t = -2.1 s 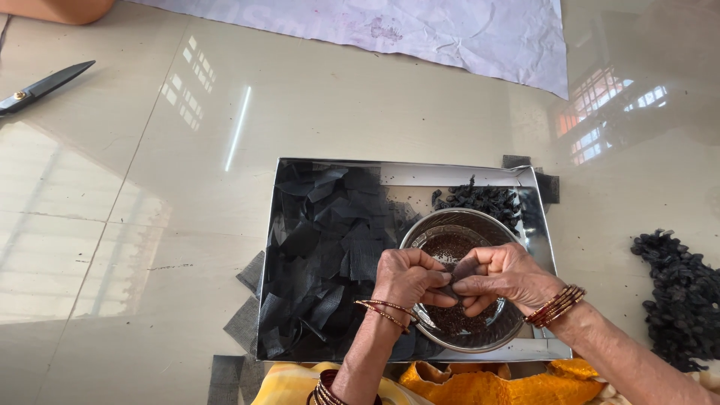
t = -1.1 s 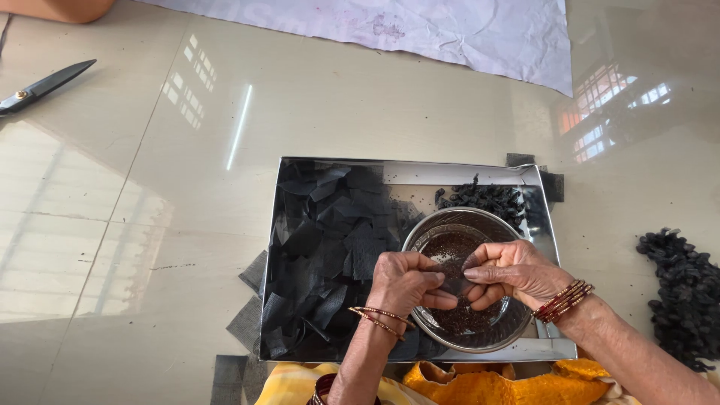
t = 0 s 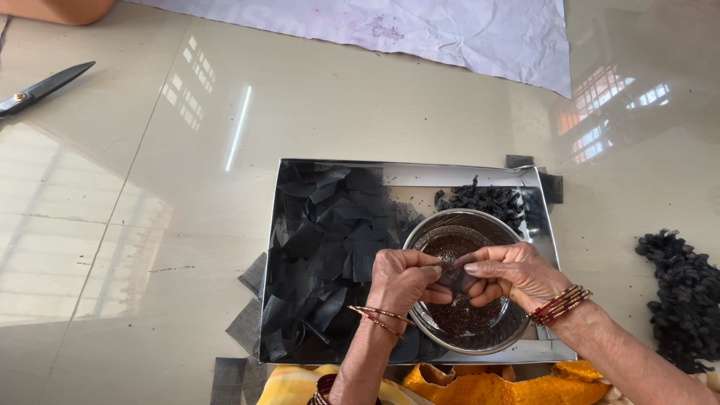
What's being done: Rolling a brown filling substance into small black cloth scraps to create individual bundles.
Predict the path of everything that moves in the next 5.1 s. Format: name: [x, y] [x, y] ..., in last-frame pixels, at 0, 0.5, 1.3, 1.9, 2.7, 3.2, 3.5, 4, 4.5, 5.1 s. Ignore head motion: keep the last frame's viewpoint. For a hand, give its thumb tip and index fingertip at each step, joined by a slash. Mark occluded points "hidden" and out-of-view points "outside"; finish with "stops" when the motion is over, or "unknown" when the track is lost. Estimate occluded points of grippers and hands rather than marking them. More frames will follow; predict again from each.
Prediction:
small black cloth scrap: [454, 276] [455, 279] [458, 279] [457, 278] [456, 279] [466, 284] [468, 282] [473, 282] [480, 283] [472, 288]
left hand: [439, 265]/[446, 266] [445, 269]/[439, 268] [439, 273]/[445, 266] [440, 276]/[442, 270] [448, 280]/[445, 267] [457, 289]/[447, 256] [465, 285]/[455, 273] [467, 284]/[459, 275] [471, 282]/[466, 279] [466, 287]/[459, 282]
right hand: [474, 266]/[464, 264] [471, 268]/[463, 268] [477, 274]/[466, 269] [461, 301]/[448, 269] [471, 288]/[460, 275] [475, 292]/[462, 276] [474, 288]/[465, 284] [473, 288]/[466, 282] [481, 283]/[479, 275] [483, 290]/[472, 277]

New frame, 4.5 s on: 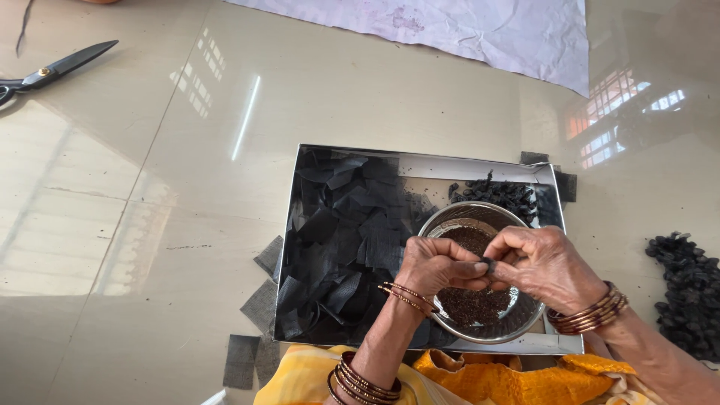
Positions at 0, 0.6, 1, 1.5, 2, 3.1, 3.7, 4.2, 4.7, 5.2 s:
small black cloth scrap: [488, 267] [480, 271] [489, 285] [492, 288] [493, 297] [494, 284] [497, 296] [486, 293] [485, 305] [491, 280]
left hand: [480, 265]/[475, 262] [475, 269]/[468, 265] [482, 286]/[480, 280] [483, 283]/[483, 281] [484, 295]/[485, 289] [476, 294]/[478, 290] [488, 316]/[490, 306] [477, 296]/[478, 294] [484, 317]/[484, 309] [468, 283]/[479, 281]
right hand: [489, 267]/[487, 260] [491, 272]/[481, 261] [521, 300]/[491, 269] [526, 309]/[497, 266] [504, 294]/[502, 296] [501, 288]/[494, 262] [507, 276]/[509, 272] [512, 309]/[493, 278] [493, 305]/[490, 296] [502, 289]/[503, 267]

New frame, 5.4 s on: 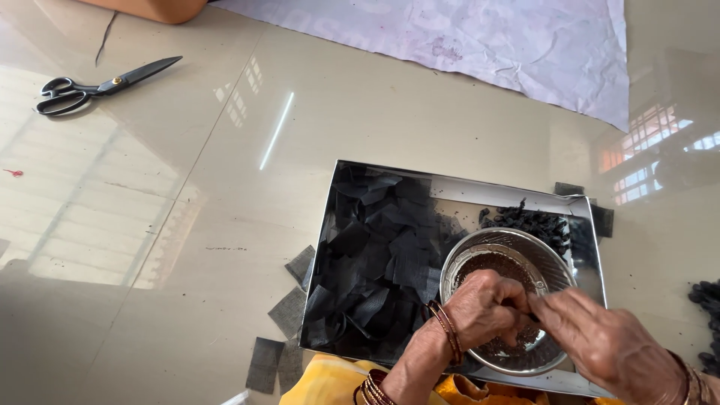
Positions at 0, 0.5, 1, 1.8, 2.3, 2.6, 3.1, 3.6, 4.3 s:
small black cloth scrap: [530, 311] [541, 327] [532, 306] [549, 305] [542, 310] [545, 313] [539, 308] [535, 301] hidden
left hand: [518, 315]/[526, 316] [530, 332]/[540, 326] [526, 303]/[529, 307] [535, 310]/[541, 308] [532, 299]/[534, 302] [541, 320]/[546, 315] [530, 313]/[534, 313] [525, 301]/[529, 299] [390, 256]/[376, 233]
right hand: [568, 337]/[541, 299] [547, 330]/[549, 336] [544, 333]/[534, 286] [559, 299]/[559, 317] [554, 323]/[543, 298] [548, 308]/[557, 312] [542, 306]/[539, 299] [547, 287]/[541, 285] [527, 210]/[528, 215]

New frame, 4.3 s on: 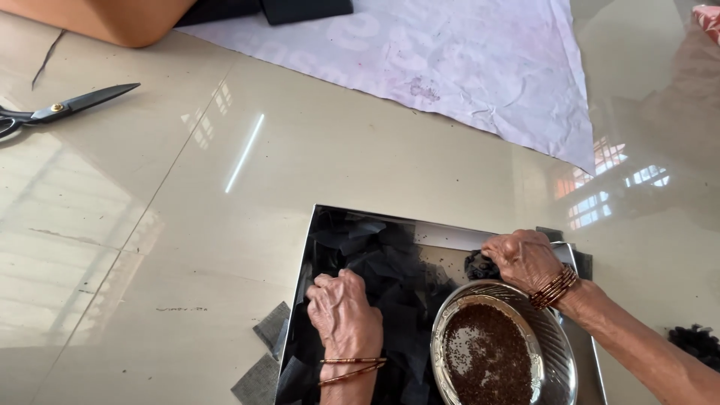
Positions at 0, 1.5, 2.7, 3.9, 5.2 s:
small black cloth scrap: hidden [503, 386] [456, 396] [420, 345] [450, 348]
left hand: [359, 311]/[343, 285] [497, 367]/[493, 341] [384, 291]/[380, 285] [373, 283]/[366, 295] [455, 321]/[455, 330]
right hand: [497, 253]/[498, 258] [528, 377]/[512, 384] [464, 397]/[452, 376] [449, 341]/[444, 353] [480, 384]/[467, 355]

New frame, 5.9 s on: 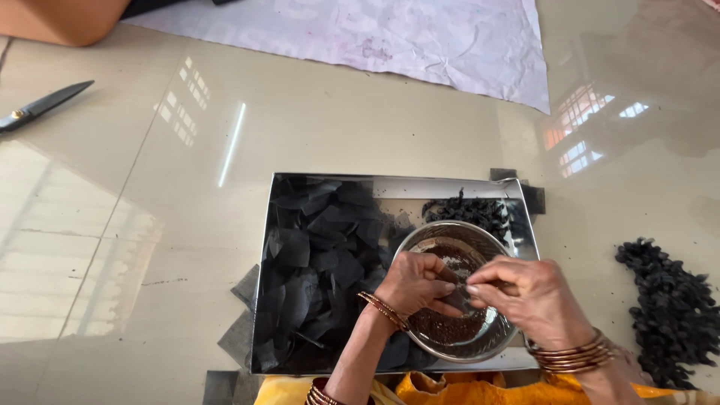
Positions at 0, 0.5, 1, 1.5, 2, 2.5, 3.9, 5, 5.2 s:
small black cloth scrap: [456, 292] [455, 298] [457, 301] [455, 299] [455, 298] [453, 299] [471, 288] [468, 276] [469, 277]
right hand: [474, 289]/[467, 282] [478, 291]/[468, 283] [471, 292]/[461, 286] [470, 296]/[462, 286] [476, 296]/[468, 290] [470, 294]/[468, 288] [475, 295]/[476, 293] [606, 315]/[602, 312] [606, 324]/[607, 318]

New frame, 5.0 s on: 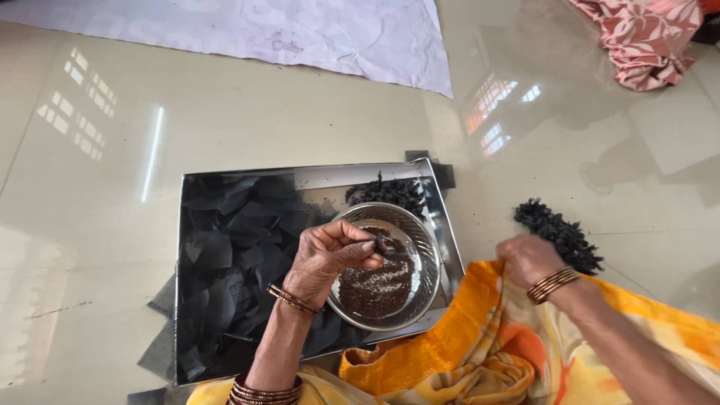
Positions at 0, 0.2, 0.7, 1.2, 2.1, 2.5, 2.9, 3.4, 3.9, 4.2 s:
small black cloth scrap: [379, 244] [379, 245] [373, 248] [384, 252] [383, 265] [382, 260] [377, 256] stops
left hand: [367, 244]/[368, 240] [364, 245]/[366, 241] [360, 246]/[361, 242] [370, 248]/[371, 244] [379, 267]/[376, 258] [378, 263]/[371, 256] [369, 258]/[372, 251] [375, 251]/[374, 254] [361, 239]/[360, 244] [371, 247]/[374, 245]
right hand: [510, 263]/[507, 262] [512, 272]/[512, 266] [538, 297]/[535, 288] [395, 263]/[388, 248] [377, 281]/[376, 256] [383, 266]/[380, 256] [384, 260]/[375, 246] [384, 263]/[372, 249] [383, 255]/[373, 242] [383, 247]/[378, 242]

